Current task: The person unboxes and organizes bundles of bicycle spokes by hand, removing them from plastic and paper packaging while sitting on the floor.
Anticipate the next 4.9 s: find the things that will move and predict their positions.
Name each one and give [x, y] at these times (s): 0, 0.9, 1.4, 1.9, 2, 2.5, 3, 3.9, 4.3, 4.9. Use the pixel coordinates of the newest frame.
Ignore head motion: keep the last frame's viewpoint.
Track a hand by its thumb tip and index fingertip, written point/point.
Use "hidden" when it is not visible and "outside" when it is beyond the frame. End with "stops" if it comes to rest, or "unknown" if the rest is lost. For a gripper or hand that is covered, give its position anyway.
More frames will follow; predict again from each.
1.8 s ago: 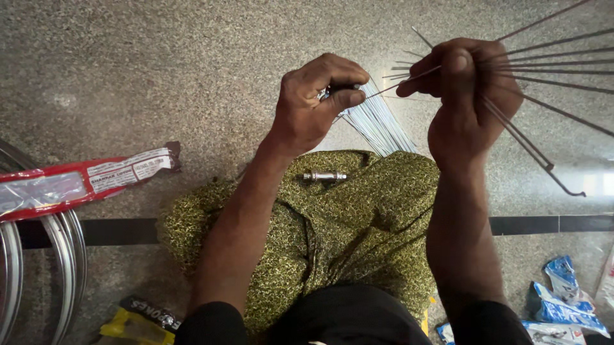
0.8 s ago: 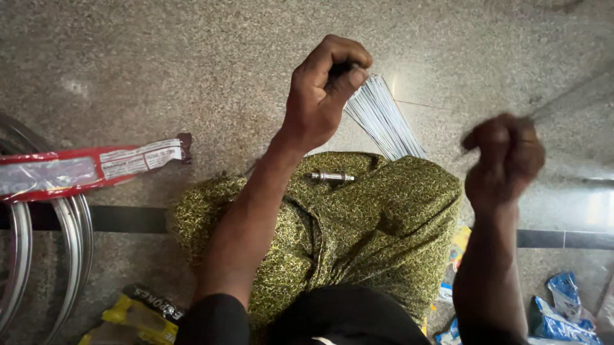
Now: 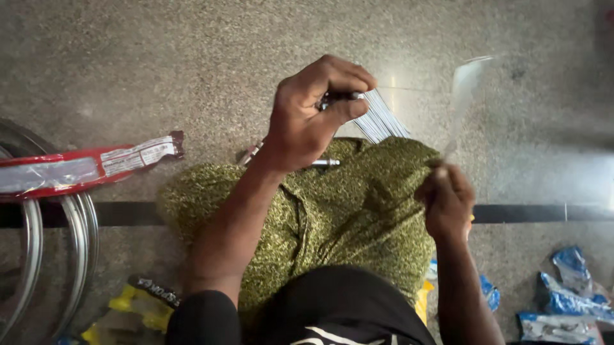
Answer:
handful of metal bicycle spokes: [455, 134] [524, 199] [508, 187] [506, 183] [507, 182] [498, 174] [381, 130] [501, 127] [482, 127] [515, 151]
silver bicycle wheel hub: [336, 99] [367, 165] stops
left hand: [366, 103]/[362, 98] [389, 168]/[383, 162] [387, 167]/[381, 161] [390, 167]/[382, 162] [389, 166]/[381, 162] [386, 164]/[379, 162] [383, 167]/[382, 159] stops
right hand: [437, 173]/[429, 168] [487, 188]/[468, 169] [459, 170]/[441, 165] [468, 168]/[452, 159] [470, 168]/[453, 159] [445, 156]/[430, 156] [400, 161]/[410, 160] [447, 130]/[430, 136] [415, 139]/[407, 145] [471, 149]/[445, 148]

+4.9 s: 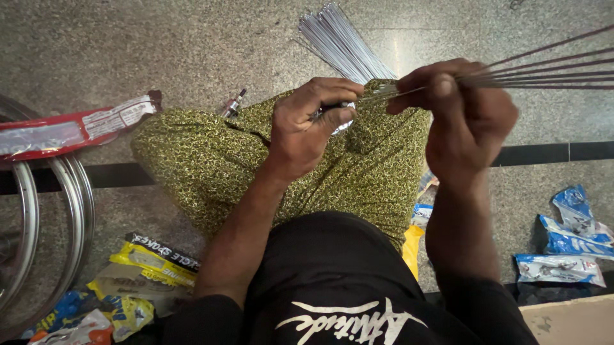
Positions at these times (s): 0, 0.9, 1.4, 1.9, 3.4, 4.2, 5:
handful of metal bicycle spokes: [499, 77] [555, 43] [540, 12] outside outside outside outside
silver bicycle wheel hub: [337, 114] [339, 84] [315, 23] [306, 31] [310, 35] [312, 39] [314, 38]
left hand: [354, 113]/[355, 106] [356, 73]/[358, 59] [340, 20]/[341, 1] [330, 28]/[332, 13] [325, 17]/[324, 8] [323, 15]/[330, 5] [327, 21]/[337, 6]
right hand: [446, 78]/[420, 82] [482, 47]/[443, 51] [490, 5]/[436, 6] outside/[389, 1] outside outside outside

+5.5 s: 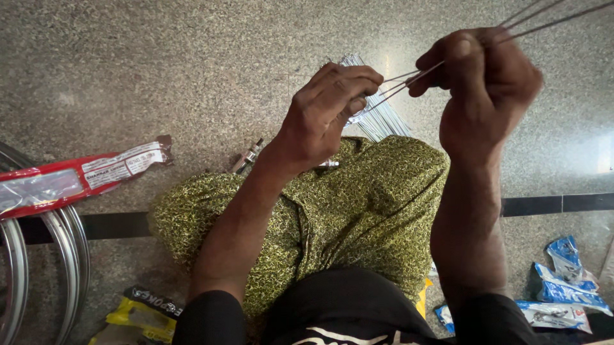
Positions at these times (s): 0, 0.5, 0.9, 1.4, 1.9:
handful of metal bicycle spokes: [489, 40] [488, 45] [470, 41] [502, 56] [459, 41]
left hand: [362, 93]/[375, 89] [360, 92]/[374, 87] [360, 94]/[375, 85] [356, 84]/[366, 80] [351, 87]/[365, 76]
right hand: [466, 41]/[440, 57] [470, 50]/[439, 60] [420, 54]/[411, 70] [461, 57]/[434, 67] [388, 62]/[385, 74]

